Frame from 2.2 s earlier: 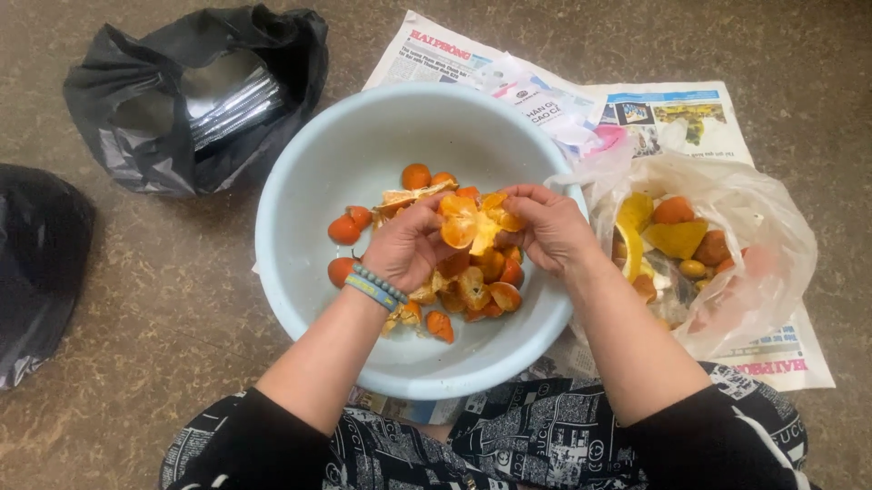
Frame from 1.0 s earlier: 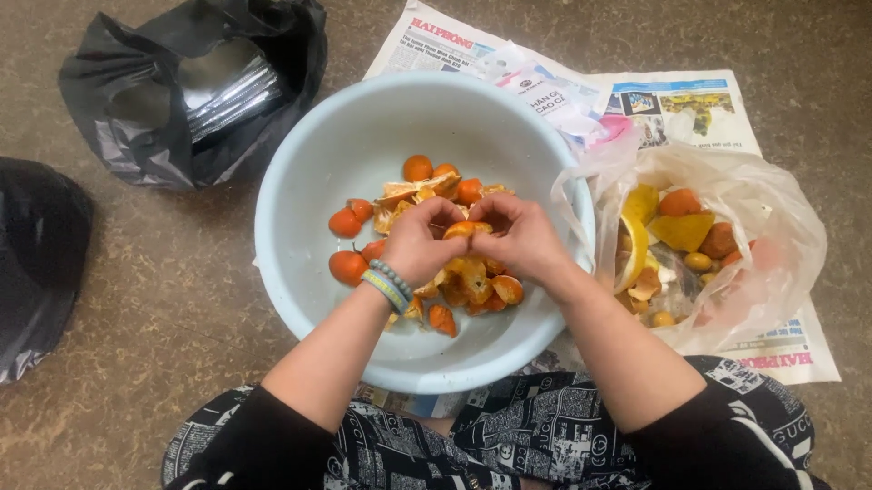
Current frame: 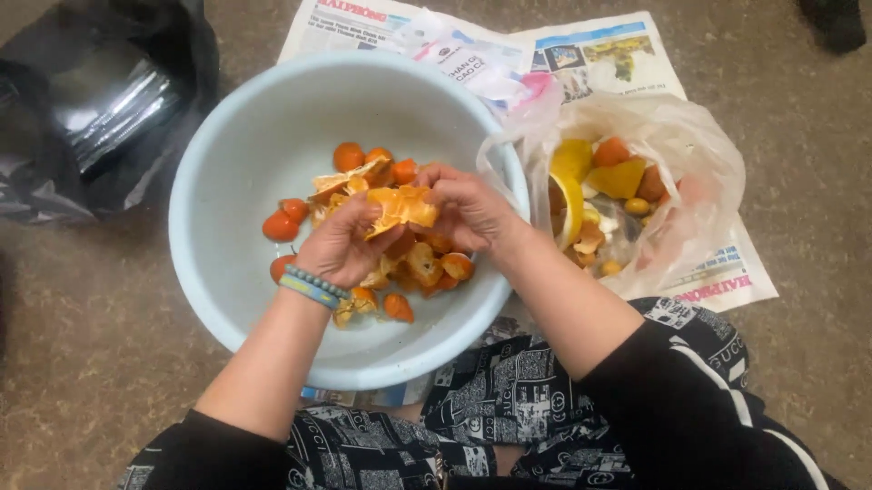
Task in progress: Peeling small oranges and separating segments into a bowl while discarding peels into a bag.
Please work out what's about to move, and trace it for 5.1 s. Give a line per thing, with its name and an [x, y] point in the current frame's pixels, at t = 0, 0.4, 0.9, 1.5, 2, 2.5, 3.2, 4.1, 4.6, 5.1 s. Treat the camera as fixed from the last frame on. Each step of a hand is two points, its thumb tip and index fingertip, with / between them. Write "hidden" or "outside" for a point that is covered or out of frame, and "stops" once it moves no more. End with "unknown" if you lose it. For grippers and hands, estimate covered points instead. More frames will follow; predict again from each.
small orange mandarin: [401, 208] [349, 199] [357, 191] hidden hidden hidden hidden hidden hidden hidden
large yellow and white pomelo peel: [568, 180] [568, 180] [565, 187] [715, 173] [698, 51] [419, 209] [346, 259] [343, 263] [313, 220] [330, 218]
left hand: [381, 206]/[381, 191] [345, 200]/[327, 199] [359, 199]/[342, 184] [335, 188]/[320, 173] [332, 154]/[332, 162] [348, 247]/[339, 194] [263, 183]/[218, 147] [268, 177]/[267, 203] [268, 151]/[269, 149] [329, 173]/[307, 189]
right hand: [430, 199]/[425, 183] [396, 232]/[389, 224] [542, 199]/[541, 163] [813, 122]/[767, 52] outside [418, 143]/[371, 110] [429, 226]/[409, 184] [322, 296]/[349, 278] [355, 238]/[372, 218] [322, 236]/[351, 247]

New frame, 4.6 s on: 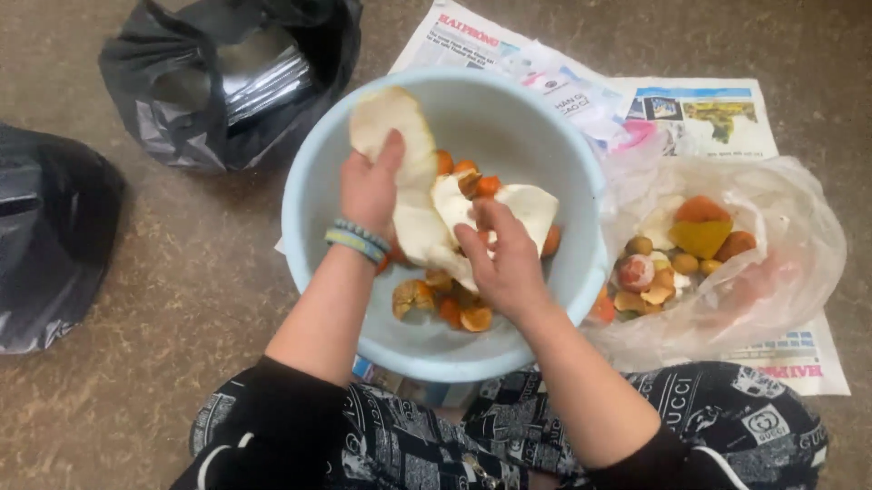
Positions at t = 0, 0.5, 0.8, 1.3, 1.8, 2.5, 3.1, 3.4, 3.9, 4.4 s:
large yellow and white pomelo peel: [416, 204] [424, 204] [425, 220] [473, 252] [466, 251] [488, 203] [449, 197] [478, 202] [509, 167] [448, 188]
left hand: [391, 133]/[385, 132] [427, 165]/[399, 175] [386, 184]/[390, 187] [440, 182]/[402, 154] [491, 238]/[488, 206] [481, 202]/[461, 212] [426, 174]/[395, 154] [450, 204]/[458, 184] [359, 151]/[370, 150] [391, 149]/[385, 135]
right hand: [456, 228]/[472, 213] [416, 221]/[435, 237] [434, 221]/[444, 246] [494, 219]/[501, 158] [489, 205]/[495, 184] [520, 128]/[530, 147] [455, 199]/[458, 185] [469, 203]/[470, 185] [516, 137]/[524, 119] [675, 209]/[670, 209]

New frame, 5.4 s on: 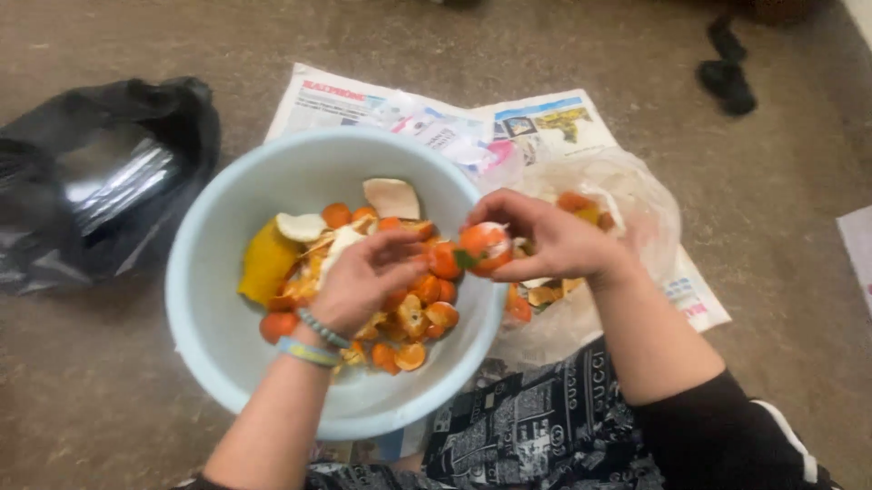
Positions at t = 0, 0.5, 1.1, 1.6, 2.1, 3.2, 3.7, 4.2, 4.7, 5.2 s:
mandarin with green leaf: [484, 246] [414, 251] [404, 266] [401, 266] [396, 260] [386, 241] [396, 244] [356, 237] [377, 234] [388, 242]
left hand: [423, 269]/[418, 231] [417, 271]/[398, 241] [400, 274]/[395, 252] [404, 278]/[392, 249] [391, 274]/[383, 243] [388, 260]/[362, 207] [392, 256]/[376, 219] [342, 233]/[349, 233] [368, 255]/[368, 236] [377, 259]/[377, 242]
right hand: [493, 279]/[473, 218] [428, 270]/[416, 241] [430, 262]/[413, 248] [409, 268]/[400, 250] [430, 261]/[408, 230] [401, 268]/[401, 220] [417, 252]/[411, 226] [446, 261]/[417, 238] [571, 232]/[562, 224] [506, 272]/[512, 275]

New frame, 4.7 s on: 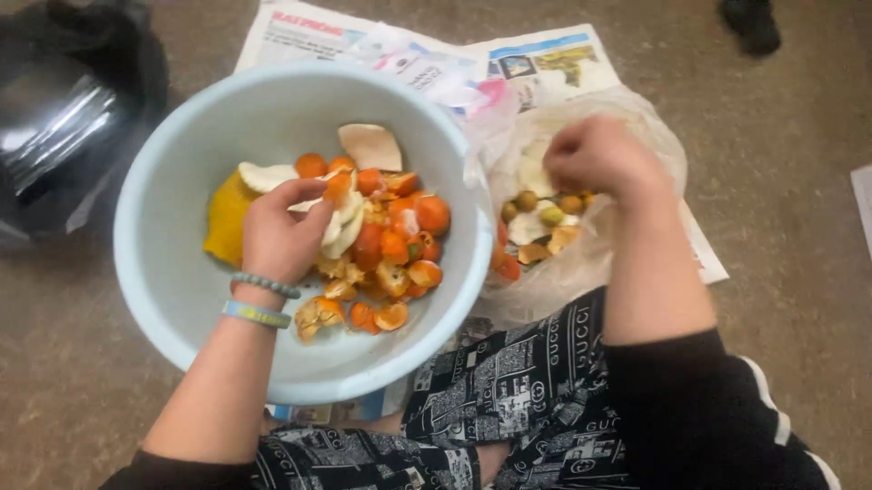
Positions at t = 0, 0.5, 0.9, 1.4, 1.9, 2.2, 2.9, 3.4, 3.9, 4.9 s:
mandarin with white patch: hidden hidden [462, 170] [360, 220] [364, 226] [372, 218] [354, 230] [358, 233] [356, 214] [365, 220]
left hand: [329, 212]/[328, 191] [339, 216]/[339, 197] [355, 212]/[360, 190] [360, 235]/[343, 198] [356, 236]/[351, 219] [337, 245]/[344, 204] [349, 235]/[347, 218] [352, 221]/[353, 215] [333, 204]/[328, 201] [343, 226]/[335, 218]
right hand: [556, 177]/[547, 168] [490, 224]/[496, 227] [471, 203]/[461, 122] [377, 239]/[363, 194] [382, 234]/[365, 206] [406, 198]/[386, 181] [365, 233]/[359, 208] [372, 221]/[362, 216] [373, 200]/[378, 162] [395, 229]/[377, 198]

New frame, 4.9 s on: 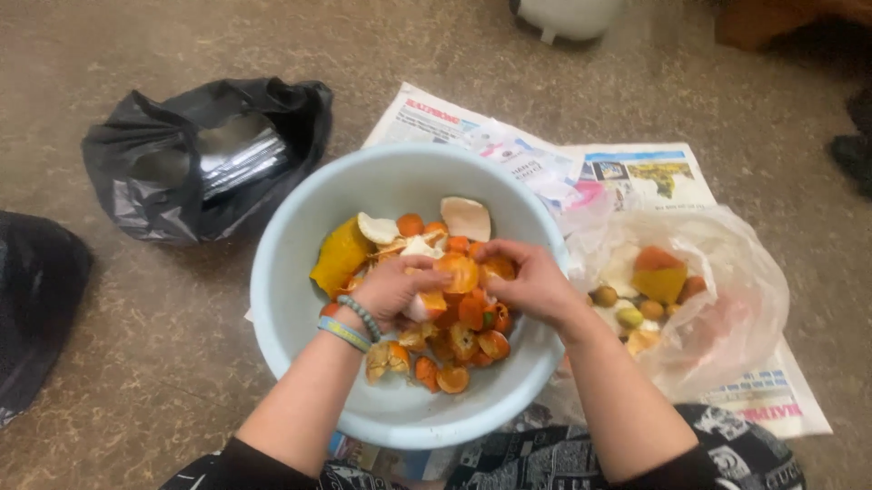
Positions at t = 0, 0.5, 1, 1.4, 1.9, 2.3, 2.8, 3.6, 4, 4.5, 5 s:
mandarin with white patch: [463, 275] [455, 263] [458, 277] [461, 280] [407, 240] [426, 243] [427, 244] [419, 247] [419, 247] [419, 247] hidden
yellow-orange mandarin: hidden hidden hidden hidden hidden hidden [611, 287] [455, 283] [457, 284] [452, 282] [480, 258]
left hand: [446, 277]/[435, 267] [454, 268]/[449, 238] [461, 288]/[455, 269] [446, 269]/[449, 259] [409, 246]/[407, 223] [415, 252]/[418, 228] [418, 250]/[418, 228] [462, 297]/[450, 265] [457, 299]/[451, 259] [449, 293]/[451, 260] [425, 269]/[421, 231]
right hand: [488, 288]/[477, 258] [458, 281]/[467, 246] [471, 280]/[460, 268] [474, 266]/[468, 254] [486, 261]/[480, 235] [632, 278]/[623, 270] [603, 311]/[612, 280] [472, 282]/[465, 272] [477, 295]/[469, 259] [455, 287]/[459, 266] [497, 254]/[495, 237]

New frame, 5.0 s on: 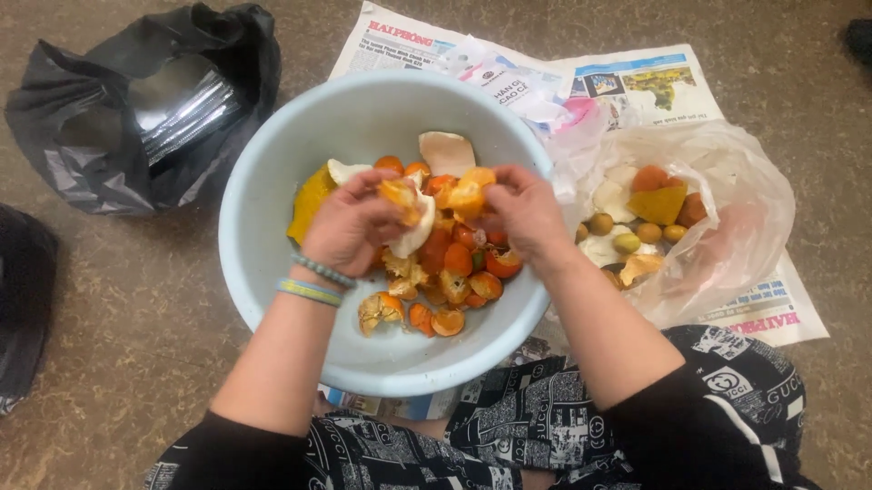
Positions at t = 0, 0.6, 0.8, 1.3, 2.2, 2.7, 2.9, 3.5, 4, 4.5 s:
yellow-orange mandarin: [463, 195] [423, 206] [430, 205] [428, 205] [394, 201] [391, 188] [394, 195] [384, 189] [384, 189] hidden
deep orange mandarin: [571, 276] [571, 276] [571, 276] [571, 276] [571, 276] [571, 276] [558, 265] [496, 211] [440, 222] [446, 222]
left hand: [404, 212]/[397, 171] [431, 224]/[419, 193] [435, 227]/[425, 189] [437, 218]/[420, 183] [389, 163]/[396, 173] [400, 202]/[383, 178] [399, 197]/[381, 177] [473, 248]/[460, 178] [435, 233]/[432, 211] [425, 241]/[426, 206]
right hand: [484, 189]/[481, 171] [450, 201]/[448, 185] [463, 193]/[459, 183] [442, 228]/[440, 179] [481, 217]/[450, 187] [610, 253]/[607, 251] [559, 291]/[559, 273] [503, 198]/[506, 196] [449, 238]/[452, 206] [477, 207]/[465, 200]

